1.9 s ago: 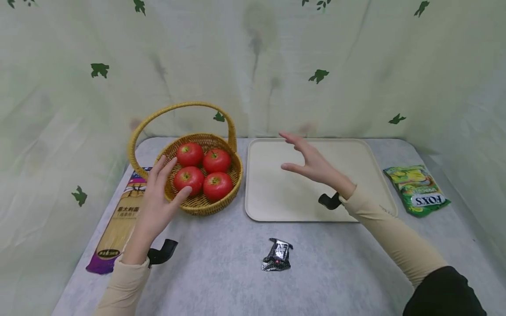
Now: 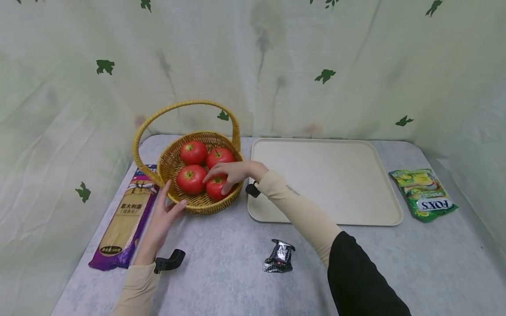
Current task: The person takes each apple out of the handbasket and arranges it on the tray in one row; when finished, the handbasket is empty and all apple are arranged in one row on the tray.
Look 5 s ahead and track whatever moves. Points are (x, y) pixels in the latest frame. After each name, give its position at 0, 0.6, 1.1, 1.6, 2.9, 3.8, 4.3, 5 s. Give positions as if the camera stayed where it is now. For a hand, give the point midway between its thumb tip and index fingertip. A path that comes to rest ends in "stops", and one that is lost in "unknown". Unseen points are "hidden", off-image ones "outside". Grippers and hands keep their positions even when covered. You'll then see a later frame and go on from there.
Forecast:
red apple: (219, 186) (215, 186) (223, 170) (262, 158) (269, 177) stops
right hand: (206, 187) (202, 186) (211, 167) (250, 154) (258, 175) (238, 153) (210, 152) (204, 153)

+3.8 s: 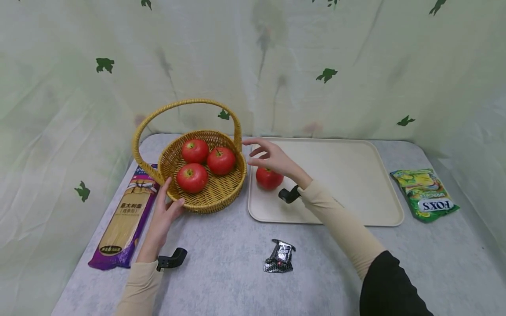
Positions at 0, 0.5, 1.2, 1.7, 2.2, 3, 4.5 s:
red apple: (221, 161) (221, 161) (221, 160) (219, 162) (217, 164) (230, 156) (302, 174)
right hand: (239, 152) (212, 150) (205, 151) (207, 160) (205, 161) (219, 152) (293, 171)

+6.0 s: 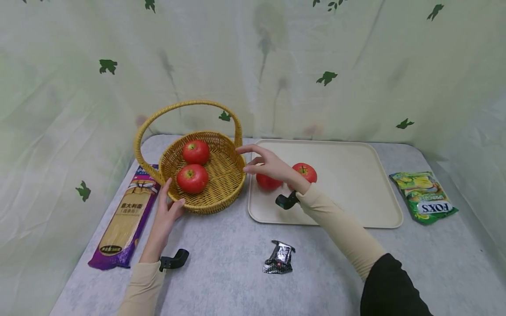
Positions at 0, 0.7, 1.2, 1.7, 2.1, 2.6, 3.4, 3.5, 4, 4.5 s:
red apple: (192, 179) (192, 179) (192, 179) (192, 179) (193, 182) (193, 186) (211, 169) (220, 165) (270, 155) (306, 154)
right hand: (233, 160) (188, 160) (183, 167) (181, 175) (181, 178) (181, 180) (203, 159) (212, 155) (266, 145) (304, 145)

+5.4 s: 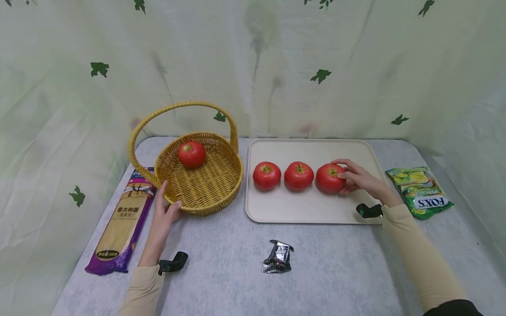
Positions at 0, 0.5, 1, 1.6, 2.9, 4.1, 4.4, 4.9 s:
red apple: (191, 154) (191, 154) (191, 154) (191, 154) (192, 154) (189, 165) (191, 169) (199, 166)
right hand: (328, 168) (329, 167) (303, 163) (228, 167) (185, 146) (180, 162) (181, 166) (190, 163)

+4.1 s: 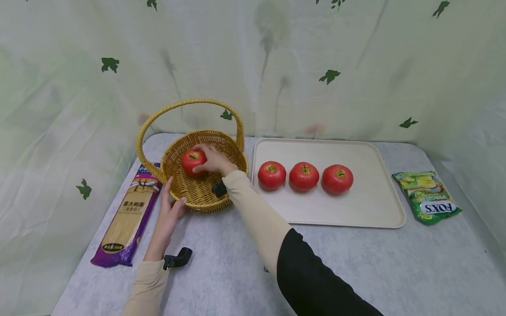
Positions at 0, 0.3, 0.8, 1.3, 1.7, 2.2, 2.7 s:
red apple: (195, 162) (196, 167) (205, 163) (236, 159) (272, 156) (300, 158) (332, 158)
right hand: (186, 159) (187, 163) (196, 160) (228, 156) (263, 151) (293, 153) (325, 153)

